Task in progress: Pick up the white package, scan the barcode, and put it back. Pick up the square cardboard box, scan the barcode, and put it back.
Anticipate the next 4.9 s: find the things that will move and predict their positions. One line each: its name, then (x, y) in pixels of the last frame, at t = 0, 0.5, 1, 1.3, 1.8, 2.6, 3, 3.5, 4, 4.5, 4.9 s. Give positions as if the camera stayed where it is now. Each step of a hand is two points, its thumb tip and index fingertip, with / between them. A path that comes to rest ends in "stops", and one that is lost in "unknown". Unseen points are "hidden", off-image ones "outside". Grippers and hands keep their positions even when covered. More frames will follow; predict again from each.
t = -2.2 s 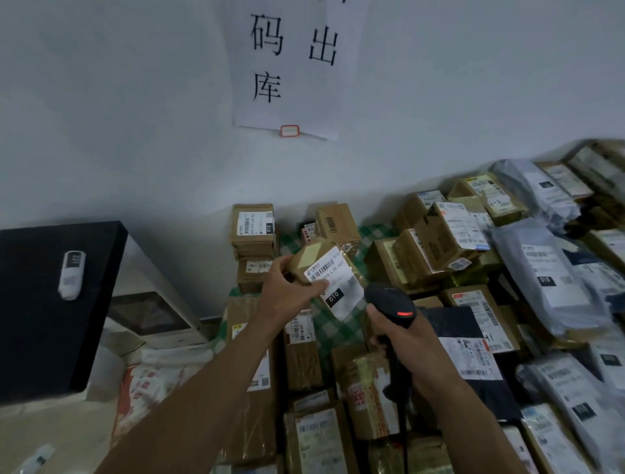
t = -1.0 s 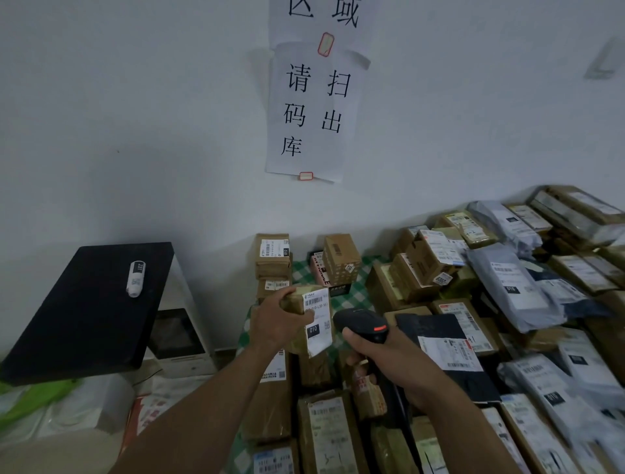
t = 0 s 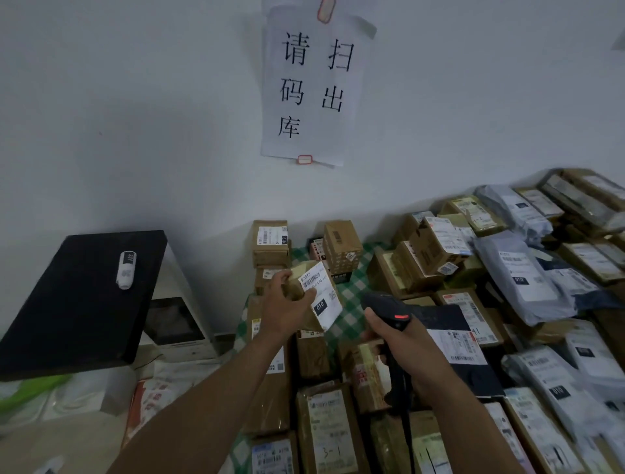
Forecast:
black barcode scanner: (388, 312) (390, 305) (381, 296) (381, 292) (397, 280) (399, 279) (412, 267) (405, 266) (404, 267) (371, 287) (369, 288)
small taped box with white 010 label: (316, 294) (346, 303) (347, 317) (346, 320) stops
brown printed cardboard box: (342, 244) (342, 244) (342, 244) (342, 244) (346, 242) (358, 248) (367, 276) (347, 268) (353, 273) (330, 269) (327, 272)
left hand: (314, 293)/(294, 274) (346, 297)/(337, 284) (338, 298)/(340, 291) (339, 313)/(337, 294) (357, 244)/(334, 240) (349, 269)/(350, 254) (340, 297)/(344, 272) (348, 293)/(327, 262) (342, 297)/(330, 259) (320, 270)/(317, 244) (316, 271)/(313, 248)
right hand: (365, 309)/(365, 304) (370, 304)/(371, 304) (363, 295)/(362, 300) (364, 290)/(365, 293) (381, 279)/(381, 285) (382, 276)/(381, 279) (398, 254)/(407, 257) (389, 260)/(399, 253) (386, 262)/(391, 252) (349, 291)/(351, 286) (346, 290)/(349, 291)

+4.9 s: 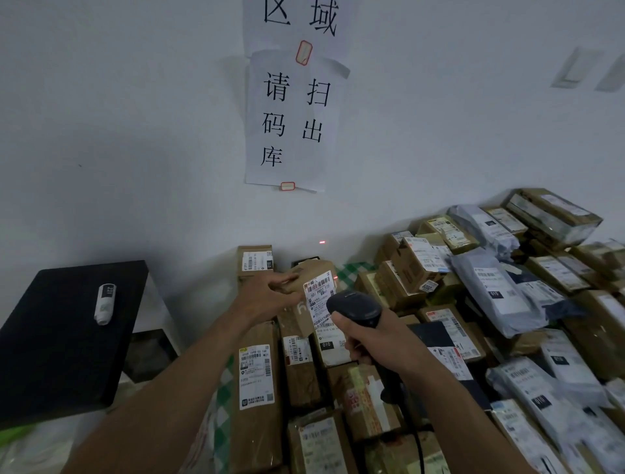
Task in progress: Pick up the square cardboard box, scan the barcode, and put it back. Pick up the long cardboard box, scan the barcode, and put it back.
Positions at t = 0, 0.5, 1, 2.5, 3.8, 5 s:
black barcode scanner: (355, 309) (379, 295) (399, 280) (368, 283) (377, 263) (393, 291)
brown printed cardboard box: (312, 294) (315, 278) (348, 280) (350, 286) (352, 281) (352, 281)
pink and black box: (311, 267) (311, 267) (311, 267) (311, 267) (335, 261) (326, 279)
left hand: (302, 294)/(298, 271) (304, 286)/(289, 259) (359, 292)/(329, 284) (355, 306)/(332, 277) (332, 269)/(322, 252) (349, 312)/(312, 275)
right hand: (333, 312)/(336, 313) (360, 293)/(359, 285) (383, 276)/(384, 277) (355, 279)/(355, 283) (362, 258)/(364, 259) (362, 312)/(375, 286)

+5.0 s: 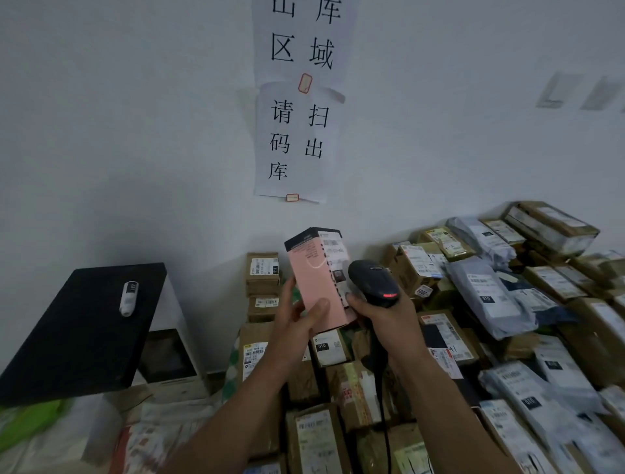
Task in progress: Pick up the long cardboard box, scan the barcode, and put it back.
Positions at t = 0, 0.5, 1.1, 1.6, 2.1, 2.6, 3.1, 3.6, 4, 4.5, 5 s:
black barcode scanner: (375, 283) (376, 282) (353, 290) (364, 287) (341, 296) (318, 278) (332, 271) (357, 280) (367, 283) (339, 305) (329, 311)
pink and black box: (321, 278) (327, 280) (310, 285) (311, 303) (331, 335) (331, 345) stops
square cardboard box with white label: (263, 270) (263, 270) (263, 270) (263, 270) (263, 270) (263, 267) (288, 269) (317, 302) (321, 310) (296, 303) (293, 302)
left hand: (335, 300)/(306, 270) (323, 308)/(301, 267) (309, 315)/(296, 272) (310, 323)/(293, 292) (327, 341)/(321, 330) (284, 276)/(260, 263) (299, 289)/(272, 261) (318, 335)/(300, 276) (304, 326)/(290, 287) (291, 320)/(275, 289) (288, 318)/(272, 286)
right hand: (347, 301)/(361, 280) (351, 292)/(364, 275) (333, 300)/(337, 291) (345, 296)/(348, 290) (324, 304)/(328, 293) (304, 284)/(308, 280) (318, 275)/(324, 267) (334, 290)/(342, 280) (342, 300)/(352, 283) (322, 317)/(324, 304) (312, 324)/(315, 314)

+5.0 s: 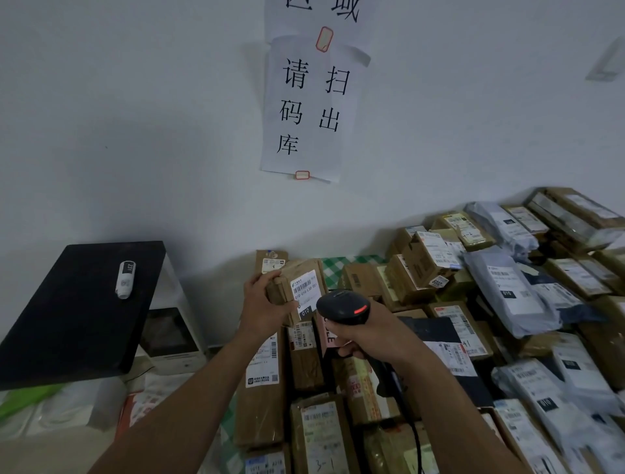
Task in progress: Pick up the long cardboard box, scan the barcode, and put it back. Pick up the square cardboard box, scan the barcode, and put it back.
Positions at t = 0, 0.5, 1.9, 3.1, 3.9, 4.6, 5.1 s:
black barcode scanner: (345, 308) (348, 307) (343, 274) (333, 271) (322, 287) (348, 275) (350, 275)
square cardboard box with white label: (302, 290) (302, 289) (325, 274) stops
long cardboard box with yellowish label: (271, 264) (271, 264) (272, 271) (316, 269) (299, 279) (284, 263) (285, 273)
left hand: (296, 308)/(280, 273) (295, 306)/(281, 272) (292, 281)/(265, 263) (304, 290)/(301, 242) (278, 297)/(304, 248) (288, 283)/(261, 265) (294, 281)/(276, 275)
right hand: (326, 322)/(328, 310) (329, 321)/(331, 311) (328, 280)/(333, 281) (320, 287)/(325, 270) (310, 311)/(314, 275) (334, 284)/(336, 282) (336, 283)/(337, 281)

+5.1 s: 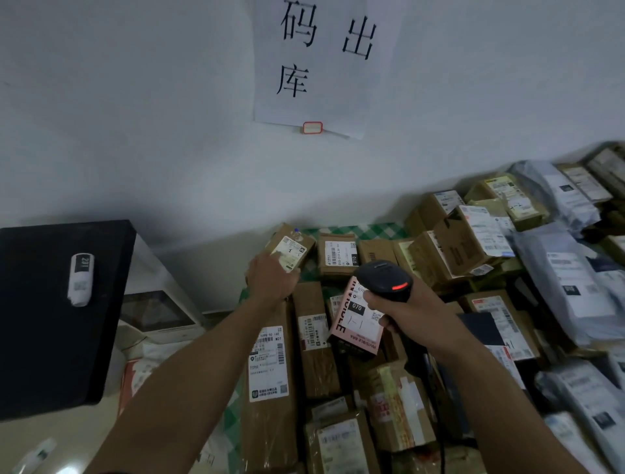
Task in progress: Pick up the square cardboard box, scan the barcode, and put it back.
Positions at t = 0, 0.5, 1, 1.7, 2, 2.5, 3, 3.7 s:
black barcode scanner: (385, 281) (501, 414) outside outside outside outside outside outside
left hand: (302, 268)/(278, 256) (429, 375)/(435, 378) outside outside outside outside outside outside
right hand: (365, 293)/(365, 287) (467, 419)/(466, 380) outside outside outside outside outside outside

